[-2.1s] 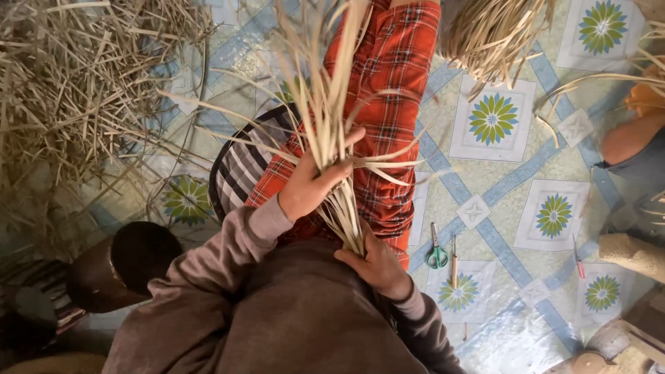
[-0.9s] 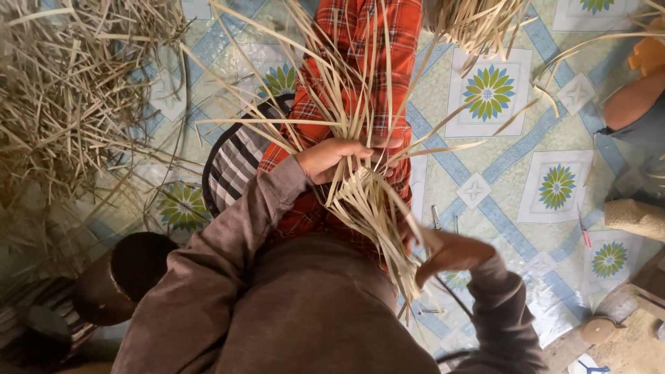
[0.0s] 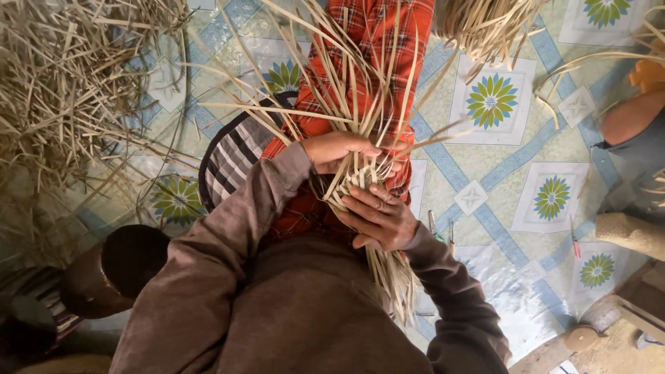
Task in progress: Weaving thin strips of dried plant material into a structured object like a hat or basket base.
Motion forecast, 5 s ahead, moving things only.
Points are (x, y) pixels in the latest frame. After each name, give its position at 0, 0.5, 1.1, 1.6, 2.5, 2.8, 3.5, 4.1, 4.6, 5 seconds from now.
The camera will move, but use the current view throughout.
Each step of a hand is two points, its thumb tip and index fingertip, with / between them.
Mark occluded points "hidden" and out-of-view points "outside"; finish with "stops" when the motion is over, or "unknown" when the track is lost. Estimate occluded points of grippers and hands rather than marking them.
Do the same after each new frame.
partly woven straw piece with long loose strips: (359, 185) (355, 172) (359, 167) (360, 164) (355, 173) (362, 178) (372, 177) (365, 169) (367, 165) (367, 163)
left hand: (372, 154)/(377, 163) (350, 124)/(361, 129) (366, 150)/(353, 153) (355, 126)/(348, 138) (452, 91)/(452, 59) (442, 80)/(423, 5) (411, 171)/(399, 150) (362, 84)/(351, 52) (357, 155)/(347, 159) (362, 135)/(357, 141)
right hand: (352, 251)/(338, 215) (337, 218)/(334, 195) (342, 213)/(341, 190) (342, 216)/(336, 191) (334, 221)/(329, 198) (339, 218)/(335, 195) (340, 219)/(334, 200) (344, 218)/(345, 196) (342, 235)/(340, 196) (350, 225)/(342, 191)

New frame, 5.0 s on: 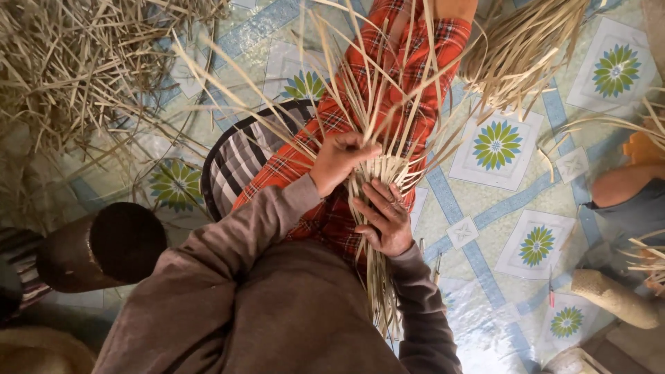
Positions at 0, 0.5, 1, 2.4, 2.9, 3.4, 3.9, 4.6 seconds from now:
left hand: (381, 148)/(374, 153) (366, 87)/(372, 99) (363, 157)/(362, 151) (366, 155)/(358, 162) (342, 168)/(341, 164) (357, 165)/(354, 160) (359, 157)/(352, 154) (370, 118)/(368, 124)
right hand: (355, 232)/(352, 198) (353, 228)/(354, 198) (348, 220)/(352, 197) (347, 228)/(348, 194) (357, 218)/(365, 189) (341, 229)/(341, 197) (346, 216)/(351, 188) (348, 216)/(352, 185)

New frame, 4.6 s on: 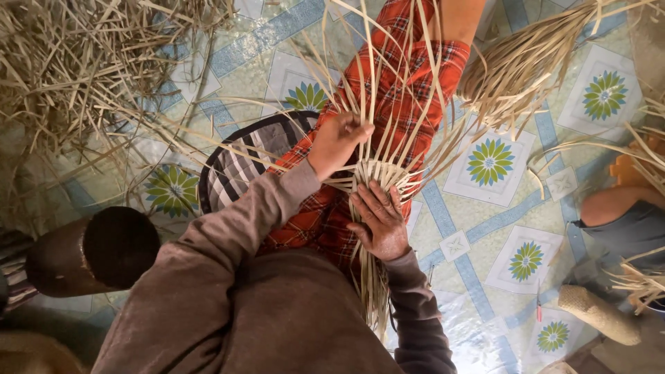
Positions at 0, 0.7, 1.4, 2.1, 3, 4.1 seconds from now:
left hand: (370, 129)/(368, 134) (378, 153)/(369, 162) (400, 107)/(392, 114) (388, 154)/(380, 161) (375, 112)/(373, 123) (390, 140)/(382, 141)

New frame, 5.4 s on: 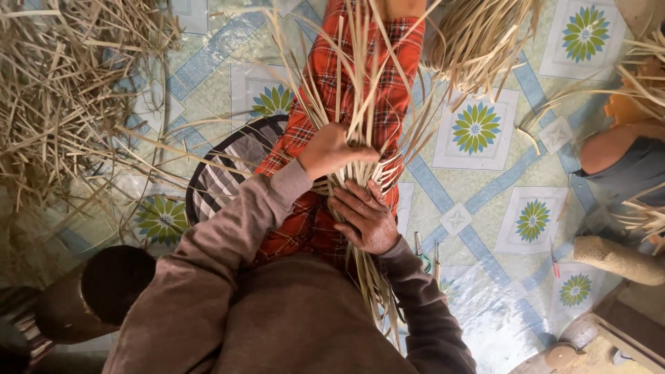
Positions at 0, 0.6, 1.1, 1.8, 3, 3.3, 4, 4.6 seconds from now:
partly woven straw piece with long loose strips: (354, 175) (358, 174) (357, 173) (355, 173) (368, 181) (370, 181) (362, 176) (371, 184)
left hand: (375, 149)/(358, 158) (365, 108)/(365, 125) (381, 142)/(372, 146) (317, 9)/(313, 11) (365, 151)/(352, 163) (354, 148)/(347, 163) (362, 147)/(336, 149) (358, 156)/(352, 158)
right hand: (333, 224)/(329, 199) (334, 224)/(331, 200) (334, 224)/(331, 199) (338, 225)/(334, 200) (397, 219)/(398, 198) (411, 195)/(416, 172) (378, 213)/(384, 193) (349, 242)/(404, 176)

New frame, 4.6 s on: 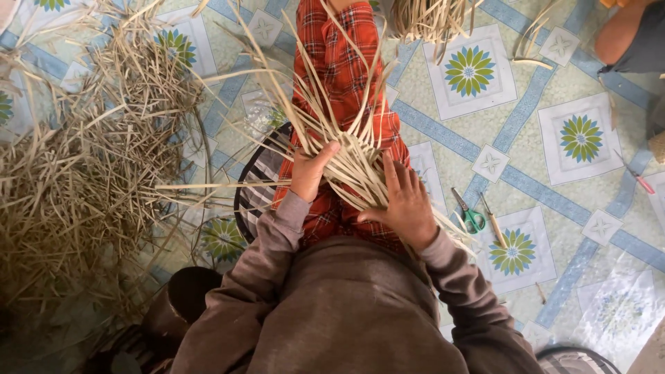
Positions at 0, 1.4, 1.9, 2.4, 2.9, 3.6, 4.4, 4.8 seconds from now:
partly woven straw piece with long loose strips: (357, 164) (359, 191) (359, 194) (353, 200) (353, 201) (354, 197) (355, 201) (359, 203)
left hand: (337, 144)/(335, 149) (348, 174)/(315, 184) (348, 172)/(332, 187) (351, 176)/(337, 194) (358, 178)/(350, 188) (347, 170)/(348, 175) (350, 186)/(343, 192) (357, 191)/(341, 194)
right hand: (354, 219)/(386, 150) (400, 222)/(391, 198) (376, 214)/(382, 173) (360, 206)/(353, 190) (355, 210)/(344, 197) (353, 210)/(349, 198) (366, 198)/(360, 189) (363, 185)/(364, 181)

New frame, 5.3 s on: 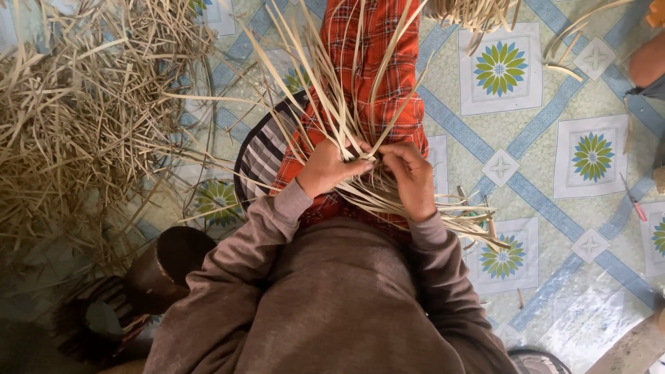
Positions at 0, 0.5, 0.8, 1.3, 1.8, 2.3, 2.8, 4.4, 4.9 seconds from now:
partly woven straw piece with long loose strips: (372, 177) (369, 170) (365, 177) (360, 179) (358, 175) (362, 173) (362, 169) (369, 163) (371, 163)
left hand: (370, 168)/(371, 151) (372, 159)/(366, 146) (375, 168)/(369, 151) (367, 167)/(365, 153) (358, 139)/(338, 171) (370, 146)/(368, 151) (363, 130)/(359, 152) unknown
right hand: (387, 154)/(381, 149) (380, 246)/(374, 246) outside outside (367, 179)/(378, 169) (380, 165)/(380, 158) (371, 158)/(371, 151) (381, 170)/(386, 163) (391, 156)/(391, 151)

